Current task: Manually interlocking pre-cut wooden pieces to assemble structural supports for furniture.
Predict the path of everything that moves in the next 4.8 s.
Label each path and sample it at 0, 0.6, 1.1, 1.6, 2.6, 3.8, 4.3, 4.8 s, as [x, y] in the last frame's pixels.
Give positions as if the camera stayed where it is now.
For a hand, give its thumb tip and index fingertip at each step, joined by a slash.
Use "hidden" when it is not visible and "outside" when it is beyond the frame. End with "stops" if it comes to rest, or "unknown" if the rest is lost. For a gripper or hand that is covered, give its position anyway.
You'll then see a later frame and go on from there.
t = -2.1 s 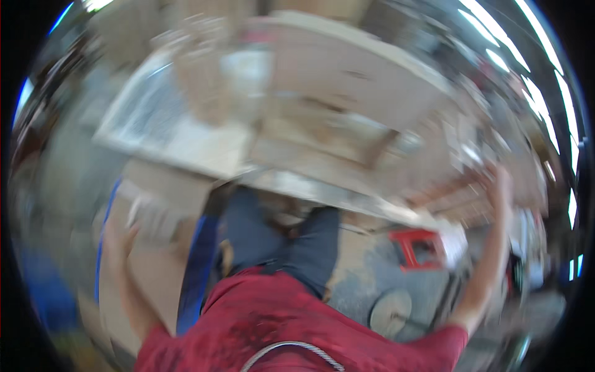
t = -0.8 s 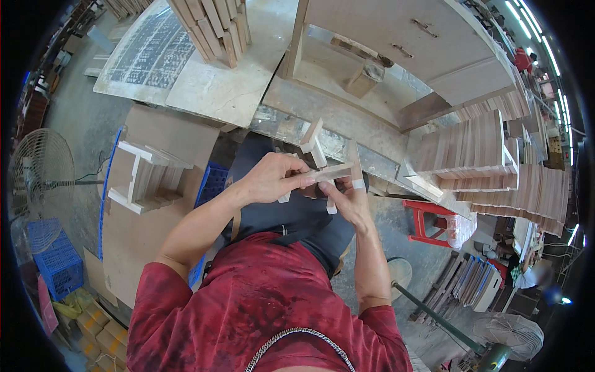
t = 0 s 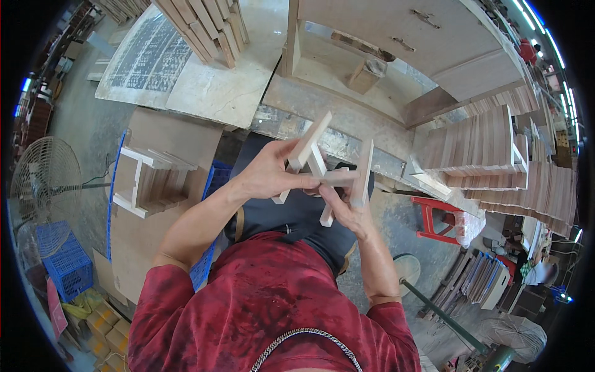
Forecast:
tall stack of nested wooden cross stands: [206, 26] [206, 26] [206, 26] [206, 26] [206, 26] outside outside outside
H-shaped wooden piece: [330, 178] [326, 165] [335, 178] [331, 168] [254, 113] [217, 94] stops
H-shaped wooden piece: [317, 166] [318, 162] [323, 163] [328, 167] [257, 114] [217, 94] stops
left hand: [318, 182]/[320, 158] [319, 173]/[319, 156] [319, 182]/[323, 163] [321, 172]/[327, 155] [220, 132]/[220, 124] [230, 49]/[208, 27] [239, 46]/[221, 22] [201, 56]/[201, 47]
right hand: [322, 186]/[323, 178] [329, 164]/[322, 168] [326, 182]/[332, 170] [339, 162]/[327, 164] [278, 116]/[279, 106] [247, 38]/[253, 23] [259, 37]/[265, 21] [267, 87]/[269, 68]

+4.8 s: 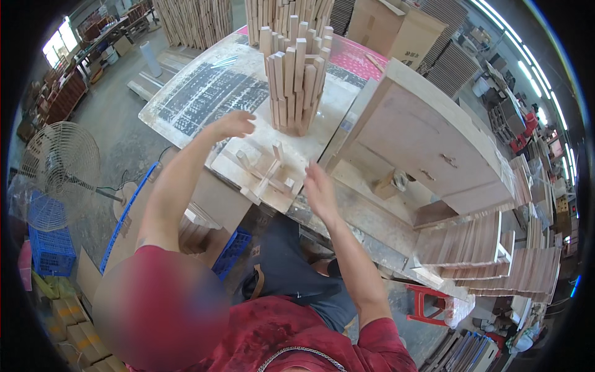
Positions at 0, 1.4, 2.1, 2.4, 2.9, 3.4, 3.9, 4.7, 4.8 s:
H-shaped wooden piece: [267, 177] [270, 154] [269, 160] stops
H-shaped wooden piece: [267, 177] [270, 154] [269, 160] stops
H-shaped wooden piece: [171, 227] [171, 227] [161, 220] [287, 275] [335, 269] [333, 269] [332, 268] [333, 264] [323, 256]
H-shaped wooden piece: hidden [486, 271] [340, 237] [323, 247] [329, 258] [322, 257] [318, 260] [329, 254] [320, 251]
left hand: [253, 131]/[253, 119] [262, 174]/[256, 171] [167, 233]/[160, 236] [270, 288]/[268, 278] [328, 279]/[321, 279] [324, 278]/[326, 263] [323, 279]/[323, 267] [325, 267]/[328, 252] [319, 261]/[322, 246]
right hand: [307, 181]/[311, 162] [461, 298]/[471, 288] [358, 262]/[339, 246] [325, 278]/[325, 258] [337, 295]/[336, 274] [335, 280]/[333, 268] [327, 273]/[331, 264] [328, 262]/[329, 263] [324, 254]/[324, 253]

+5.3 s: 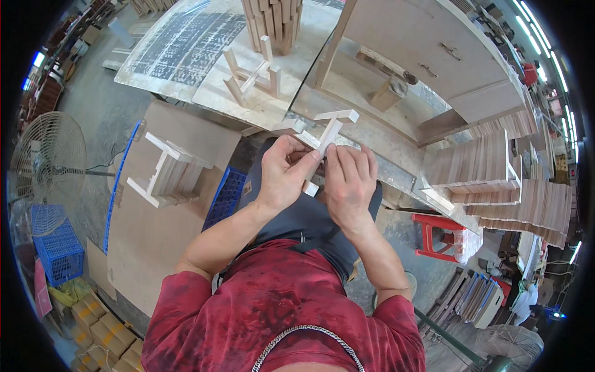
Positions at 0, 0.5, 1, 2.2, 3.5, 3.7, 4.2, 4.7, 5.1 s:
H-shaped wooden piece: [324, 149] [310, 132] [279, 56] [255, 70] stops
H-shaped wooden piece: [321, 149] [301, 130] [275, 56] [255, 70] stops
H-shaped wooden piece: [156, 171] [156, 171] [156, 171] [156, 171] [341, 188] [345, 179] [334, 177] [328, 183] [330, 187]
H-shaped wooden piece: hidden hidden hidden [514, 167] [344, 157] [339, 165] [336, 171] [329, 182] [329, 184]
left hand: [316, 152]/[311, 146] [297, 146]/[295, 124] [233, 107]/[213, 85] [218, 113]/[209, 101] [321, 203]/[320, 188] [332, 191]/[327, 181] [326, 182]/[317, 189] [324, 191]/[328, 170] [327, 189]/[324, 181]
right hand: [328, 168]/[333, 146] [391, 154]/[388, 162] [320, 43]/[319, 41] [438, 168]/[434, 161] [342, 181]/[337, 169] [334, 194]/[338, 177] [334, 189]/[332, 177] [333, 185]/[327, 189] [335, 182]/[328, 190]

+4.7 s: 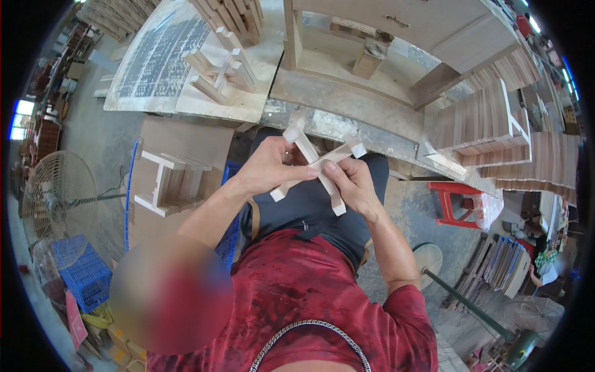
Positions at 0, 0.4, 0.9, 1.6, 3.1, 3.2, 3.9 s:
H-shaped wooden piece: [318, 166] [322, 169] [329, 163] [274, 126] [228, 62] stops
H-shaped wooden piece: [316, 165] [317, 167] [323, 164] [268, 130] [226, 63] stops
left hand: [313, 176]/[315, 152] [318, 173]/[315, 165] [318, 172]/[321, 163] [254, 152]/[252, 138] [236, 93]/[217, 91] [235, 92]/[216, 92] [239, 88]/[218, 86]
right hand: [323, 167]/[320, 172] [326, 164]/[321, 173] [328, 168]/[327, 175] [308, 96]/[303, 98] [251, 37]/[261, 42] [247, 37]/[256, 41] [244, 40]/[255, 41]

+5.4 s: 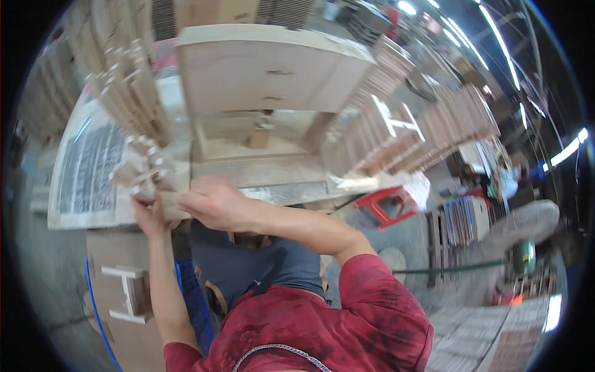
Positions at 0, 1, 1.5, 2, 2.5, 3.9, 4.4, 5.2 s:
H-shaped wooden piece: [125, 295] [127, 286] [225, 270] [260, 239] [253, 237] [245, 235] [179, 223] [128, 141]
H-shaped wooden piece: [398, 122] [436, 128] [245, 236] [252, 234] [246, 234] [241, 236] [179, 225] [127, 141]
left hand: [160, 194]/[148, 193] [137, 297]/[129, 300] [228, 287]/[216, 274] [259, 253]/[254, 250] [250, 245]/[244, 234] [245, 238]/[245, 227] [180, 235]/[170, 219] [159, 191]/[141, 186]
right hand: [191, 208]/[185, 203] [428, 153]/[430, 142] [251, 248]/[251, 241] [262, 251]/[259, 237] [259, 251]/[253, 232] [254, 225]/[251, 238] [220, 193]/[212, 180] [153, 118]/[149, 113]

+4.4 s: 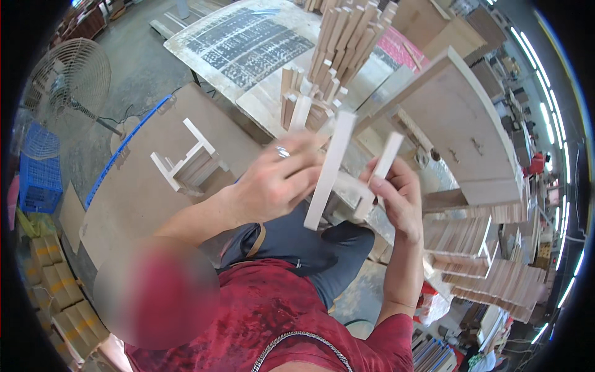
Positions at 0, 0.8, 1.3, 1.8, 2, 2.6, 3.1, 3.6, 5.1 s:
H-shaped wooden piece: [339, 172] [317, 63] [306, 94] [304, 95] [329, 96] [317, 96] stops
H-shaped wooden piece: [343, 175] [317, 63] [306, 94] [304, 95] [329, 96] [317, 96] stops
H-shaped wooden piece: [183, 158] [183, 158] [183, 158] [183, 158] [183, 158] [183, 158] [191, 151] [135, 128] [338, 224]
H-shaped wooden piece: hidden hidden hidden hidden hidden [482, 249] [474, 260] [350, 211] [332, 219]
left hand: [313, 176]/[324, 159] [296, 122]/[283, 104] [304, 138]/[283, 104] [310, 126]/[280, 98] [319, 120]/[296, 99] [273, 123]/[256, 100] [186, 167]/[181, 160] [154, 151]/[147, 148] [333, 231]/[332, 220]
right hand: [374, 180]/[370, 164] [352, 70]/[350, 63] [340, 87]/[342, 94] [345, 83]/[342, 101] [358, 90]/[351, 106] [479, 267]/[489, 260] [450, 278]/[459, 276] [343, 232]/[352, 225] [338, 225]/[345, 206]

